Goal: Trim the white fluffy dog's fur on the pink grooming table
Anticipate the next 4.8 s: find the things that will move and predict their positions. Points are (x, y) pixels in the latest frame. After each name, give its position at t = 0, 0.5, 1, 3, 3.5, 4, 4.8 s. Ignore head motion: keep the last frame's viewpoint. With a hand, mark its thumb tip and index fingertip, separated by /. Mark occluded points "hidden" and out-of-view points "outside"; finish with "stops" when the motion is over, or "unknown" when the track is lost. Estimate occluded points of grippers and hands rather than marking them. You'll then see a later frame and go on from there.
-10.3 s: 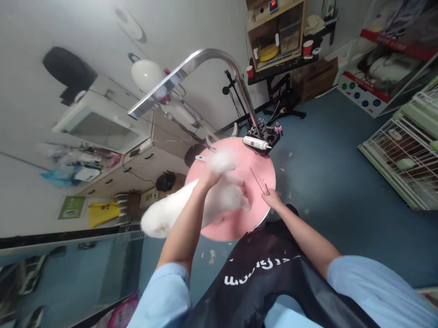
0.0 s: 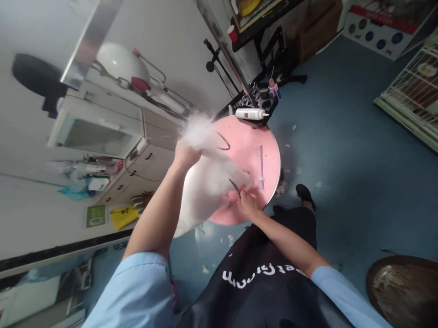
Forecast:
metal grooming scissors: (237, 190) (237, 189) (240, 193) (244, 188) (247, 190) (253, 190) (246, 197)
right hand: (240, 199)/(238, 195) (240, 201)/(239, 195) (242, 205)/(239, 197) (249, 203)/(248, 198) (252, 208)/(250, 201) (257, 204)/(255, 199) (246, 210)/(244, 202)

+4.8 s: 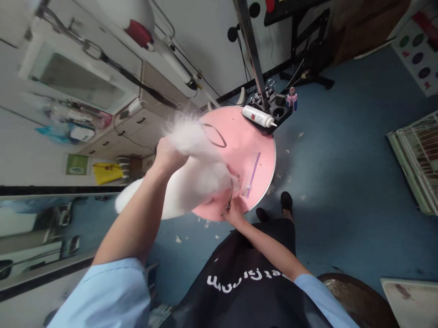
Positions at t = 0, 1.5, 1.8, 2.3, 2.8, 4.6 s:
metal grooming scissors: (230, 199) (244, 190) (246, 188) (248, 190) (227, 194) (235, 198)
right hand: (225, 211)/(226, 204) (255, 204)/(252, 199) (257, 201)/(254, 197) (259, 203)/(253, 199) (232, 214)/(229, 207) (235, 212)/(235, 206)

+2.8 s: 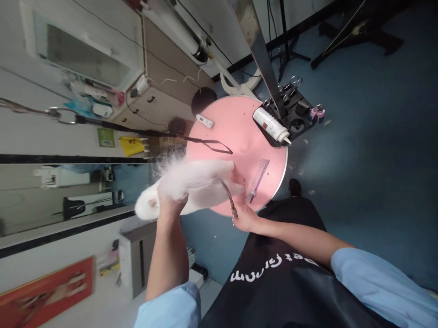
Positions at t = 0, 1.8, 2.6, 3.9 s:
left hand: (183, 183)/(184, 175) (187, 178)/(189, 175) (190, 170)/(192, 164) (192, 170)/(195, 166)

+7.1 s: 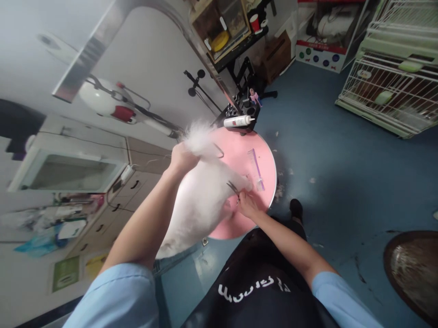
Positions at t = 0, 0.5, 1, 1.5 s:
metal grooming scissors: (236, 191) (238, 192) (240, 189) (237, 205)
right hand: (240, 201)/(238, 198) (242, 202)/(240, 195) (244, 203)/(242, 192) (228, 213)/(232, 210)

